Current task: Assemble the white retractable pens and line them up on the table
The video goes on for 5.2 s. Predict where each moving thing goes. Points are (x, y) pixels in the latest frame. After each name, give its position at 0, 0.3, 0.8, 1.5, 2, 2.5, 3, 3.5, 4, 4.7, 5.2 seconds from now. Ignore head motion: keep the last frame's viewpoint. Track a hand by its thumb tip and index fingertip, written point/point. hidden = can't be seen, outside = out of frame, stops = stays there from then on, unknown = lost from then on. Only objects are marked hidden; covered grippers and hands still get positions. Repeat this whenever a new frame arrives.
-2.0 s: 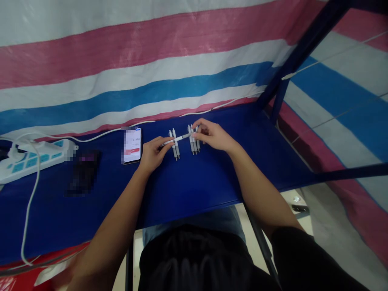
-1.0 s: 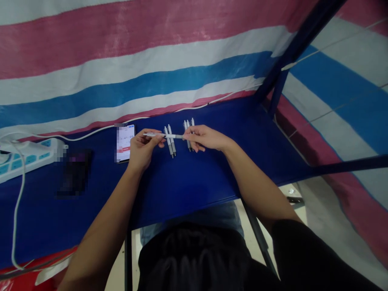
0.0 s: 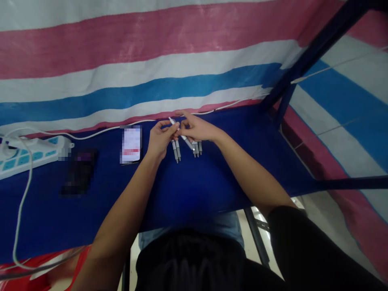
white retractable pen with grey grip: (182, 133) (184, 133) (192, 135) (191, 135) (195, 133) (192, 137) (193, 136) (195, 135) (192, 134) (191, 137) (191, 137)
left hand: (180, 124)/(174, 124) (176, 124)/(175, 128) (178, 132)/(178, 135) (182, 140)/(177, 137) (183, 140)/(176, 136) (184, 141)/(178, 138) (180, 141)/(176, 142) (177, 136)/(176, 140) (175, 132)/(175, 138) stops
right hand: (177, 134)/(173, 119) (179, 127)/(177, 113) (184, 122)/(186, 112) (186, 128)/(186, 114) (191, 125)/(192, 114) (188, 131)/(186, 119) (188, 129)/(187, 118) (190, 126)/(190, 116) (188, 127)/(187, 117) (187, 129)/(186, 118) (187, 129)/(186, 119)

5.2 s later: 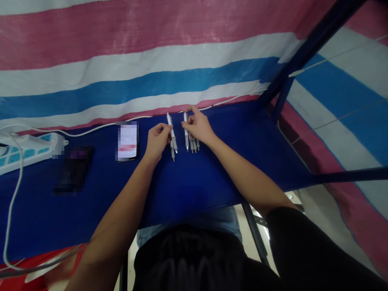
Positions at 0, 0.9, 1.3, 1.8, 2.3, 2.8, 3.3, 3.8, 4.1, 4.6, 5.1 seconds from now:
white retractable pen with grey grip: (186, 132) (187, 129) (187, 138) (187, 141) stops
white retractable pen with grey grip: (172, 133) (171, 133) (174, 134) (171, 132) (167, 125) (164, 124) (163, 121) (171, 117) (178, 121) stops
left hand: (172, 126)/(169, 132) (171, 125)/(169, 131) (174, 128)/(172, 133) (171, 125)/(168, 129) (166, 118)/(166, 115) (156, 110)/(161, 118) (151, 109)/(155, 116) (165, 118)/(162, 119) (173, 128)/(173, 126) (170, 124)/(171, 124) (174, 128)/(173, 127)
right hand: (182, 125)/(182, 114) (181, 123)/(183, 110) (179, 129)/(180, 121) (177, 129)/(179, 123) (169, 125)/(184, 136) (167, 130)/(179, 135) (174, 117)/(182, 127) (182, 107)/(188, 111) (186, 107)/(188, 107) (187, 106)/(193, 103) (193, 99)/(203, 88)

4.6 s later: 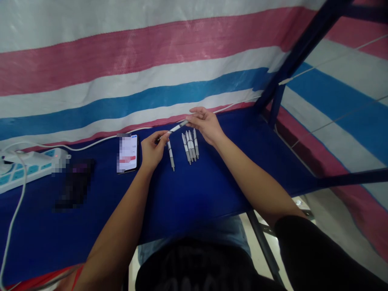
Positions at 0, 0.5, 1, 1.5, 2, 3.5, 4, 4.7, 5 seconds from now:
white retractable pen with grey grip: (175, 129) (176, 130) (175, 130) (176, 131) (177, 129) (164, 133) (165, 135) (167, 138) (177, 142)
left hand: (169, 134)/(170, 134) (173, 138)/(172, 137) (172, 137)/(171, 135) (173, 137)/(172, 135) (173, 137)/(173, 138) (159, 128)/(158, 138) (161, 128)/(160, 137) (164, 129)/(163, 140) (178, 134)/(176, 144)
right hand: (184, 116)/(191, 113) (190, 110)/(199, 99) (202, 103)/(210, 99) (198, 105)/(207, 101) (185, 117)/(192, 113) (174, 132)/(181, 136) (173, 136)/(181, 138) (174, 144)/(184, 149) (174, 147)/(168, 127)

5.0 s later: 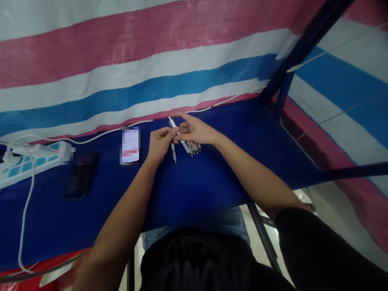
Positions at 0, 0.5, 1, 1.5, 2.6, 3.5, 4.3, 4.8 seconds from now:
white retractable pen with grey grip: (179, 134) (184, 135) (185, 132) (184, 133) (185, 132) (184, 135) (188, 127) (180, 135)
left hand: (180, 126)/(178, 136) (173, 125)/(175, 130) (172, 129)/(173, 132) (173, 131)/(173, 131) (170, 131)/(170, 128) (171, 131)/(173, 132) (171, 130)/(173, 133) (180, 136)/(179, 140)
right hand: (176, 139)/(169, 118) (180, 132)/(176, 114) (180, 131)/(179, 112) (181, 135)/(177, 117) (180, 131)/(178, 114) (179, 132)/(177, 116) (182, 123)/(184, 107) (180, 125)/(178, 116)

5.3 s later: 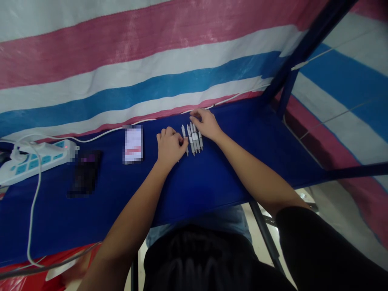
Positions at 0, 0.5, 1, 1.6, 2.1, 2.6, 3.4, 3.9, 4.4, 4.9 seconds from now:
white retractable pen with grey grip: (176, 147) (176, 147) (170, 132) (170, 123) (167, 122) (165, 122) (183, 119) (184, 122) (186, 124) (187, 124)
left hand: (185, 138)/(181, 144) (180, 135)/(175, 135) (167, 125)/(163, 117) (165, 115)/(167, 120) (161, 115)/(158, 125) (159, 116)/(156, 125) (181, 127)/(178, 131) (184, 131)/(185, 139) (184, 131)/(184, 134) (184, 130)/(183, 134)
right hand: (191, 118)/(189, 116) (193, 117)/(190, 117) (175, 127)/(183, 130) (175, 131)/(182, 138) (177, 127)/(182, 125) (179, 121)/(185, 121) (191, 98)/(194, 94) (186, 93)/(191, 81) (207, 83)/(207, 77) (208, 83)/(208, 77)

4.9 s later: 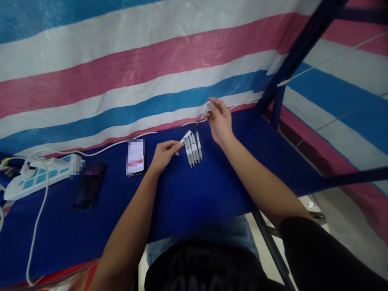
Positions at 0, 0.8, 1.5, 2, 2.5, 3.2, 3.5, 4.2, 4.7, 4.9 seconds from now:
white retractable pen with grey grip: (186, 137) (180, 131) (173, 132) (174, 133) (174, 137) (171, 136) (171, 138) (172, 151) (174, 155) (175, 156)
left hand: (183, 143)/(183, 145) (175, 136)/(175, 142) (168, 131)/(167, 137) (169, 131)/(166, 137) (169, 132)/(168, 139) (166, 130)/(166, 138) (167, 131)/(167, 138) (171, 134)/(165, 133) (177, 138)/(173, 134) (176, 139)/(174, 135)
right hand: (204, 100)/(204, 94) (191, 114)/(193, 116) (186, 125)/(188, 127) (182, 129)/(185, 127) (181, 131)/(188, 141) (179, 138)/(185, 144) (176, 141)/(186, 150) (193, 116)/(196, 132) (191, 128)/(199, 138) (190, 135)/(200, 142)

